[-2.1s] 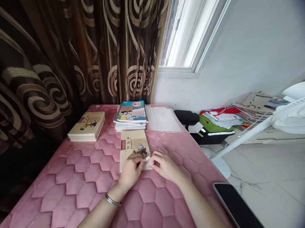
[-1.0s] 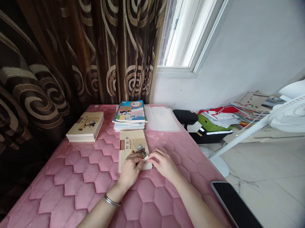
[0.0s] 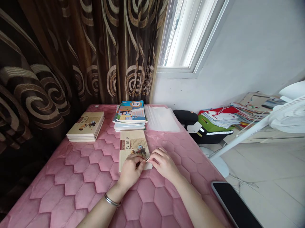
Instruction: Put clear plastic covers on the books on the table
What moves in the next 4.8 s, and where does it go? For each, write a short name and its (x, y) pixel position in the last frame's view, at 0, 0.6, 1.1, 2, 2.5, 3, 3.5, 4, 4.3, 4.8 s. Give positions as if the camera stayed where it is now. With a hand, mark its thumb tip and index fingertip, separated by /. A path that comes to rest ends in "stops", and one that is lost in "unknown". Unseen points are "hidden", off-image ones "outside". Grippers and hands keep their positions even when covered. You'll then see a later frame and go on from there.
left hand: (145, 160)/(148, 163) (143, 158)/(147, 162) (144, 158)/(147, 163) (144, 158)/(146, 162) (144, 159)/(146, 162) (144, 159)/(147, 162) (144, 159)/(148, 162) (145, 161)/(148, 163) (146, 162)/(148, 163) (147, 167)/(153, 166)
right hand: (149, 159)/(150, 163) (152, 160)/(152, 165) (153, 163)/(153, 166) (160, 168)/(155, 170) (160, 166)/(151, 169) (156, 163)/(151, 166) (150, 160)/(152, 161) (152, 160)/(154, 161) (154, 163)/(155, 163) (154, 166)/(155, 163)

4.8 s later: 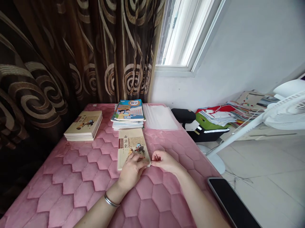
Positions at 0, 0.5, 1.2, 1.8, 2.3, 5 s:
beige illustrated novel: (132, 148) (132, 147) (133, 148) (132, 148) (132, 148) (138, 155)
left hand: (145, 165)/(151, 163) (144, 166)/(151, 164) (119, 164)/(116, 163) (132, 162)/(137, 161) (124, 165)/(118, 161) (124, 156)/(124, 147)
right hand: (152, 163)/(153, 161) (150, 162)/(152, 162) (147, 165)/(152, 163) (147, 164)/(152, 162) (144, 163)/(151, 161) unknown

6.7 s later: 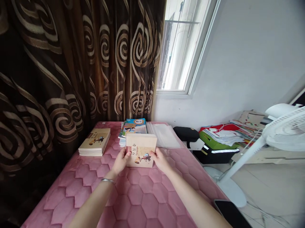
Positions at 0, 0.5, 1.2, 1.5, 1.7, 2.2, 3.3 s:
beige illustrated novel: (141, 151) (138, 154) (105, 141) (98, 136) (98, 138) stops
left hand: (132, 150)/(132, 149) (131, 146)/(131, 150) (97, 139)/(96, 139) (88, 133)/(88, 133) (89, 136)/(89, 135) (84, 150)/(84, 142) (120, 173)/(121, 166)

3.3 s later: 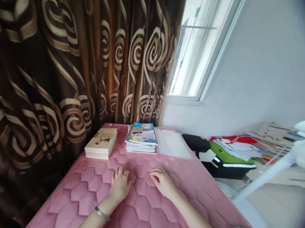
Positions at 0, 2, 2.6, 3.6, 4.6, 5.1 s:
clear plastic book cover: (173, 144) (154, 192) (155, 198) (145, 189) (152, 194) (152, 194)
left hand: (127, 181)/(128, 173) (135, 177)/(133, 168) (137, 182)/(137, 171) (130, 175)/(129, 175) (117, 172)/(117, 167) (115, 182)/(114, 171)

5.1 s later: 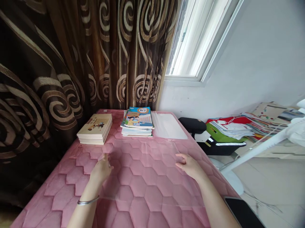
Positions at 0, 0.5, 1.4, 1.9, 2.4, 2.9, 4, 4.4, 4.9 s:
blue math textbook: (138, 118) (138, 118) (138, 118) (136, 119) (136, 128) (151, 139) (167, 168) stops
left hand: (109, 166)/(109, 155) (153, 185)/(155, 167) (156, 191)/(153, 170) (155, 190)/(152, 169) (156, 189)/(151, 170) (155, 190)/(150, 168) (142, 179)/(145, 166) (148, 182)/(146, 166) (149, 183)/(146, 166)
right hand: (177, 162)/(175, 155) (163, 167)/(161, 155) (156, 147)/(155, 148) (148, 122)/(148, 123) (148, 134)/(147, 136) (161, 140)/(159, 138) (177, 167)/(173, 165) (178, 170)/(174, 166) (179, 167)/(176, 170)

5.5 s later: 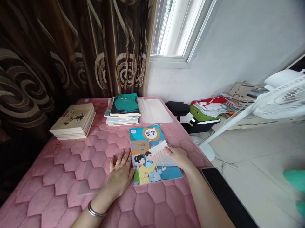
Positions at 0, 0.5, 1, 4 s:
blue math textbook: (152, 154) (153, 153) (153, 154) (133, 170)
left hand: (134, 167)/(132, 154) (137, 191)/(131, 154) (137, 192)/(132, 155) (110, 112)/(111, 115)

